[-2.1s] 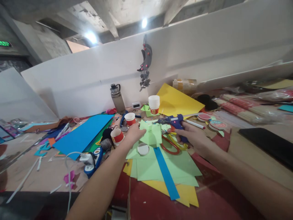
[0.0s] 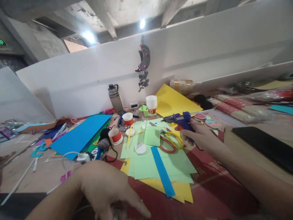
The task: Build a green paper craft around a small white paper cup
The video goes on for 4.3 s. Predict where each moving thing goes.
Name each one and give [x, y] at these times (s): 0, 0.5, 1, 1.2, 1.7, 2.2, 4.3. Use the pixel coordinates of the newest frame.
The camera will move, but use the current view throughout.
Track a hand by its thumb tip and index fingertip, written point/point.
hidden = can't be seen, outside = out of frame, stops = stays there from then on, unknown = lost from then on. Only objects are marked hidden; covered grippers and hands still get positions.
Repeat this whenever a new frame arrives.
blue hot glue gun: [183, 121] [172, 124] [158, 132] [158, 131] [160, 134] [154, 136] [157, 135]
small folded green paper: [152, 135] [152, 134] [146, 136] [146, 136] [145, 136] stops
left hand: outside [145, 137]/[143, 136] [140, 140]/[140, 139] [139, 139]/[140, 140] [138, 140]/[139, 141] stops
right hand: [180, 131]/[183, 127] [169, 131]/[171, 130] [160, 139]/[159, 136] [161, 138]/[161, 134] [163, 140]/[163, 138] [159, 140]/[159, 137] [160, 139]/[161, 138]

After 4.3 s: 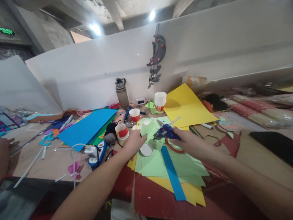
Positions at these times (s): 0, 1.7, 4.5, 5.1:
blue hot glue gun: [166, 132] [175, 130] [213, 129] [210, 130]
right hand: [170, 137]/[171, 136] [177, 138]/[177, 136] [212, 128]/[216, 134] [208, 132]/[215, 134]

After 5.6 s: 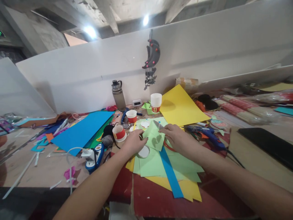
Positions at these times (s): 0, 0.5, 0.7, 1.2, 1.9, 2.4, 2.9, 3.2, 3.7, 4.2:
small folded green paper: [154, 136] [151, 136] [152, 134] [155, 136] [154, 136] [153, 136] [151, 130] [152, 129] [152, 136] [151, 139]
left hand: [146, 138]/[145, 137] [142, 136]/[143, 134] [142, 136]/[143, 134] [149, 144]/[150, 139] [150, 143]/[148, 135] [152, 132]/[148, 136] [147, 128]/[145, 134] [151, 131]/[147, 134] [149, 129]/[146, 134] [145, 125]/[145, 131]
right hand: [167, 134]/[158, 132] [161, 140]/[158, 141] [165, 132]/[165, 134] [170, 132]/[156, 124] [164, 129]/[158, 125] [151, 131]/[152, 129] [151, 132]/[150, 132] [151, 134]/[150, 134] [152, 131]/[151, 130] [152, 132]/[159, 138]

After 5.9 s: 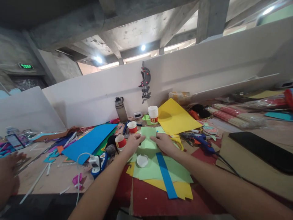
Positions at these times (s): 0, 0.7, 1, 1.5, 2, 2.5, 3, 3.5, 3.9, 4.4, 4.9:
small folded green paper: [148, 137] [154, 139] [152, 143] [151, 159] stops
small white cut paper cup base: [142, 161] [143, 160] [138, 145] [146, 149] [147, 155] stops
white marker with red end: hidden hidden hidden hidden hidden [169, 135] [167, 133] [165, 132] [163, 131] [159, 133] [168, 131]
left hand: [146, 136]/[141, 142] [140, 171]/[147, 155] [138, 152]/[143, 141] [148, 155]/[148, 144] [148, 162]/[150, 150] [149, 147]/[148, 141] [138, 132]/[137, 136] [138, 133]/[137, 137] [149, 151]/[147, 145] [150, 160]/[149, 149] [150, 162]/[150, 149]
right hand: [150, 135]/[153, 141] [155, 136]/[162, 137] [153, 141]/[157, 141] [155, 144]/[158, 153] [159, 135]/[158, 138] [181, 111]/[180, 110] [171, 131]/[171, 133] [162, 131]/[162, 127] [159, 118]/[159, 114] [156, 132]/[156, 126] [162, 129]/[159, 124]

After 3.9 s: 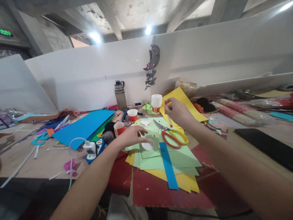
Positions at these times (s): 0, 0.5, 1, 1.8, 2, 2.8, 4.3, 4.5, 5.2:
small white cut paper cup base: [147, 145] [148, 143] [148, 143] [151, 143] [151, 143] [150, 142] [151, 139] stops
white marker with red end: [169, 120] [164, 122] [175, 120] [182, 117] [194, 113] [173, 123] [166, 121] [167, 122] [164, 122]
left hand: [151, 141]/[148, 135] [151, 150]/[150, 139] [151, 152]/[150, 139] [173, 129]/[171, 126] [163, 117]/[163, 115] [151, 147]/[151, 133] [154, 149]/[152, 135] [153, 147]/[151, 134] [152, 150]/[151, 134]
right hand: [165, 106]/[164, 102] [160, 121]/[161, 115] [166, 119]/[163, 112] [169, 113]/[171, 103] [178, 106]/[180, 98] [159, 120]/[158, 122] [158, 121]/[158, 128] [157, 122]/[157, 127] [157, 124]/[158, 129]

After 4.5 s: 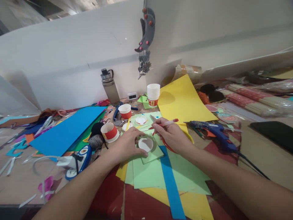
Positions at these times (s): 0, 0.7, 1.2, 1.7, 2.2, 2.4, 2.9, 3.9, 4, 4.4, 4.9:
white marker with red end: [167, 123] [163, 123] [163, 122] [160, 124] [158, 126] stops
left hand: [150, 156]/[147, 136] [149, 159]/[147, 136] [147, 155]/[149, 138] [150, 153]/[148, 141] stops
right hand: [153, 124]/[154, 129] [153, 125]/[155, 132] [153, 126]/[155, 132] [152, 128]/[154, 134] [151, 130]/[152, 136] stops

